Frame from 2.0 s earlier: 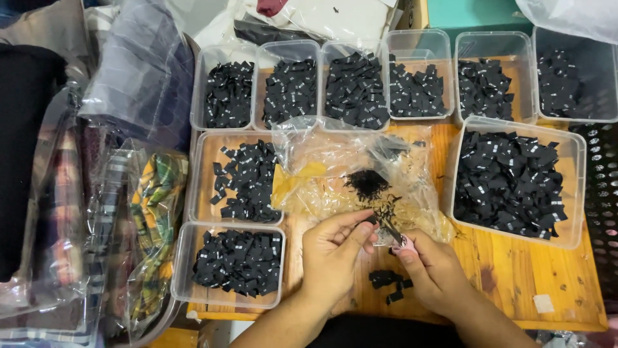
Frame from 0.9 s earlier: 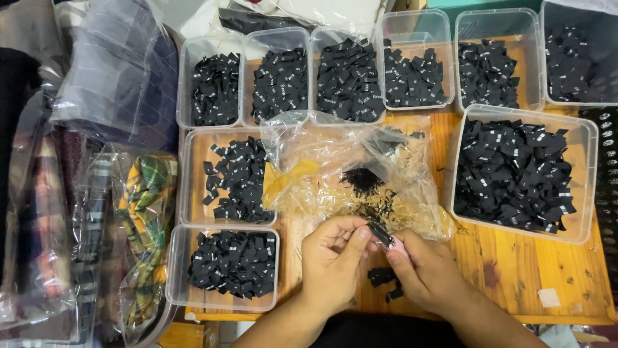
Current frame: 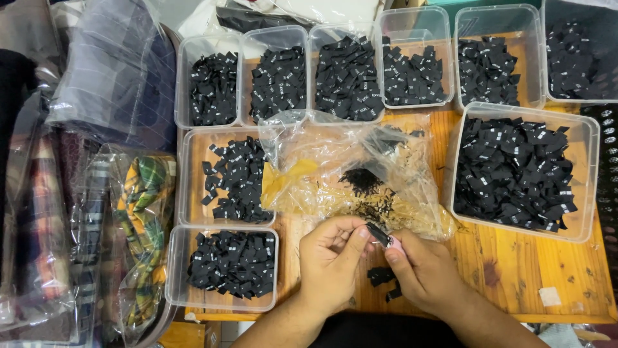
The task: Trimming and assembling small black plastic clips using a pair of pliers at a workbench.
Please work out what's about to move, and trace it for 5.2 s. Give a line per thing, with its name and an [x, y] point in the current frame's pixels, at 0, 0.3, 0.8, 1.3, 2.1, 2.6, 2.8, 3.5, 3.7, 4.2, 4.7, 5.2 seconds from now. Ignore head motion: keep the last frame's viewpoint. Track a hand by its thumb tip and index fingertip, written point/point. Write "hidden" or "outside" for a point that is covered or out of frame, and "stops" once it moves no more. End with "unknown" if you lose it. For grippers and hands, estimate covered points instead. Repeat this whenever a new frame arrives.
pink-handled snips: [388, 241] [388, 242] [388, 242] [387, 242] [388, 241] [387, 241] [387, 240] [389, 240] [390, 240] [395, 239] [403, 240] [401, 240]
right hand: [392, 251]/[390, 252] [391, 253]/[389, 252] [390, 252]/[389, 255] [390, 253]/[388, 254] [389, 251]/[384, 250] [388, 251]/[383, 250] [388, 251]/[386, 251] [391, 248]/[388, 255] [391, 249]/[387, 253] [398, 246]/[391, 252] [406, 248]/[399, 260] [406, 249]/[398, 258]

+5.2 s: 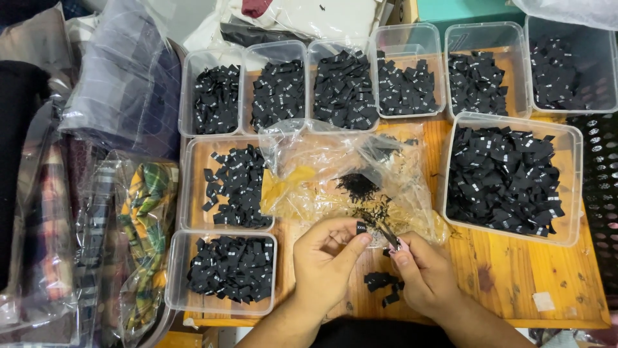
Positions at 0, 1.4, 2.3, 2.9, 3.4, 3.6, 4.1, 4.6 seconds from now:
small black label: [361, 228] [364, 228] [368, 233] [368, 233] stops
left hand: [369, 237]/[362, 222] [359, 233]/[364, 229] [365, 238]/[369, 233] [364, 237]/[369, 237] [365, 241]/[370, 241] stops
right hand: [400, 251]/[393, 260] [389, 254]/[385, 257] stops

